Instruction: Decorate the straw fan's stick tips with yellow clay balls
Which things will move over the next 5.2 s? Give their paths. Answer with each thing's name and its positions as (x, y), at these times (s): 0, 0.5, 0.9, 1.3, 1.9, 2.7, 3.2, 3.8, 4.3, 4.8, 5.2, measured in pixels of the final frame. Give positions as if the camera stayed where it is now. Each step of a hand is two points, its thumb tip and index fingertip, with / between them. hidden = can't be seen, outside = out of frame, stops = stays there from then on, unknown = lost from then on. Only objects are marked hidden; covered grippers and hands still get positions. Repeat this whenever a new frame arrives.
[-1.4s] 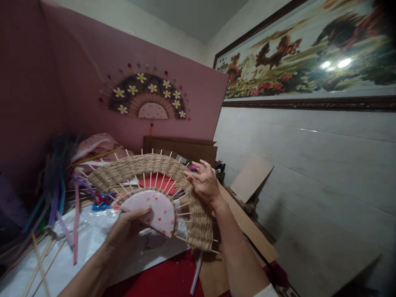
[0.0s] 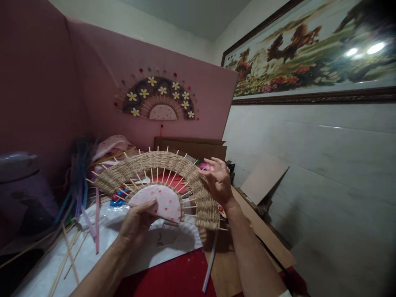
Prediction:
woven straw fan with pink center: (161, 183) (153, 181) (151, 180) (151, 180) (150, 179) (150, 180) (150, 179) (148, 178) stops
left hand: (157, 202)/(155, 194) (152, 199)/(149, 190) (152, 198)/(148, 192) (152, 199)/(149, 193) (152, 200)/(149, 194) (152, 199)/(149, 193) (152, 200)/(151, 194) (149, 199)/(146, 194) (149, 198)/(145, 192) stops
right hand: (204, 172)/(198, 172) (202, 175)/(199, 180) (203, 174)/(198, 179) (210, 170)/(201, 172) (204, 171)/(199, 173) (205, 172)/(199, 172) (203, 172)/(197, 171) (214, 170)/(201, 173) (216, 170)/(201, 174) (211, 176)/(201, 175) (214, 179)/(204, 173)

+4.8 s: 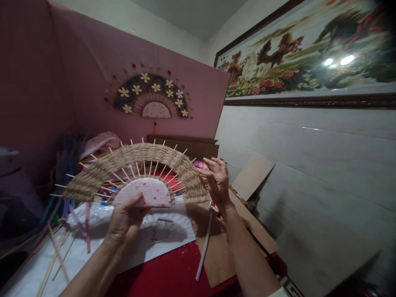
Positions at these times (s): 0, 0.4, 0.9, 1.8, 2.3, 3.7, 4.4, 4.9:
right hand: (205, 172)/(195, 171) (207, 174)/(198, 170) (205, 179)/(198, 172) (199, 188)/(196, 177) (196, 189)/(195, 179) (204, 188)/(202, 174) (193, 179)/(195, 167) (198, 179)/(199, 167)

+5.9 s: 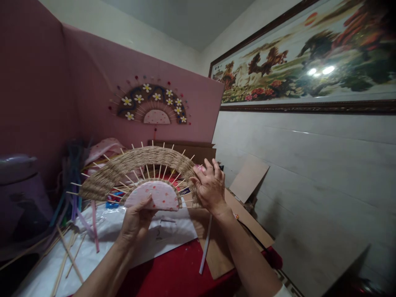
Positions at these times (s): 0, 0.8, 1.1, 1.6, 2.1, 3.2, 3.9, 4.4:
woven straw fan with pink center: (150, 179) (155, 181) (155, 181) (156, 180) (156, 180) (161, 182) stops
left hand: (152, 198)/(148, 192) (159, 199)/(158, 194) (158, 199)/(156, 194) (158, 198)/(156, 194) (158, 198)/(155, 192) (162, 200)/(161, 198) stops
right hand: (191, 177)/(194, 167) (178, 170)/(181, 161) (181, 166)/(183, 157) (183, 166)/(185, 155) (187, 168)/(189, 157) (176, 165)/(180, 152) stops

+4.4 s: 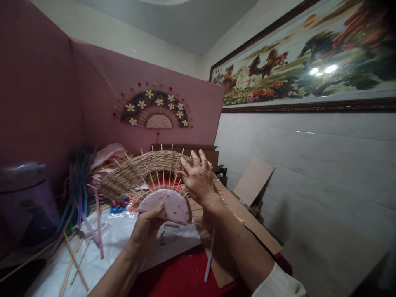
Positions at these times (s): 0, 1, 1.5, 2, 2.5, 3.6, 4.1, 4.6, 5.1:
woven straw fan with pink center: (165, 186) (163, 185) (162, 184) (160, 183) stops
left hand: (165, 204)/(165, 201) (164, 204)/(163, 196) (163, 203)/(162, 196) (160, 202)/(158, 195) (159, 202)/(156, 193) stops
right hand: (177, 171)/(182, 158) (181, 174)/(186, 161) (188, 171)/(193, 158) (194, 177)/(197, 164) (197, 177)/(200, 164) (201, 182)/(202, 171) (202, 181)/(203, 170) stops

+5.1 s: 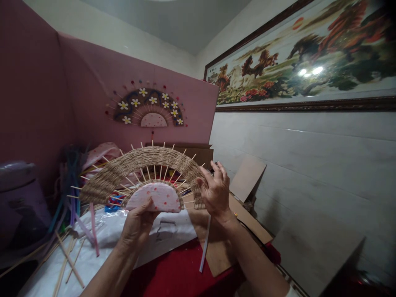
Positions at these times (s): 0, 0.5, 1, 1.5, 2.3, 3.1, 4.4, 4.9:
right hand: (199, 177)/(200, 167) (197, 179)/(201, 167) (194, 181)/(198, 169) (194, 181)/(197, 170) (195, 181)/(200, 168) (217, 200)/(216, 187) (203, 190)/(206, 176) (199, 193)/(202, 179)

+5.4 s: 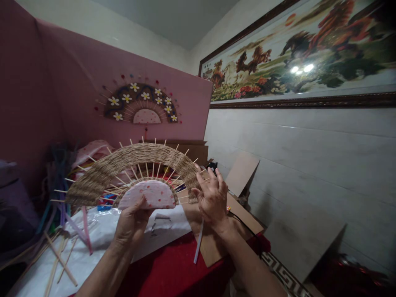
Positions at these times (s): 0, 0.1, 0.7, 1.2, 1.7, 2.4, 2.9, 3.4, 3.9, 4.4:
woven straw fan with pink center: (144, 177) (144, 177) (142, 177) (142, 177) (142, 177) (148, 177) (147, 172) (187, 157) (198, 155) (197, 155)
left hand: (146, 196)/(143, 189) (146, 196)/(143, 189) (142, 195)/(141, 190) (142, 195)/(141, 189) (142, 195)/(140, 189) (143, 192)/(147, 187) (151, 195)/(153, 198) (150, 210)/(154, 194) (144, 209)/(141, 207) (142, 182)/(141, 180)
right hand: (194, 187)/(197, 172) (194, 187)/(198, 172) (217, 192)/(214, 186) (208, 197)/(206, 187) (210, 200)/(209, 189) (161, 215)/(161, 210) (154, 197)/(156, 196) (193, 170)/(192, 172) (202, 167)/(200, 169) (203, 168)/(200, 170)

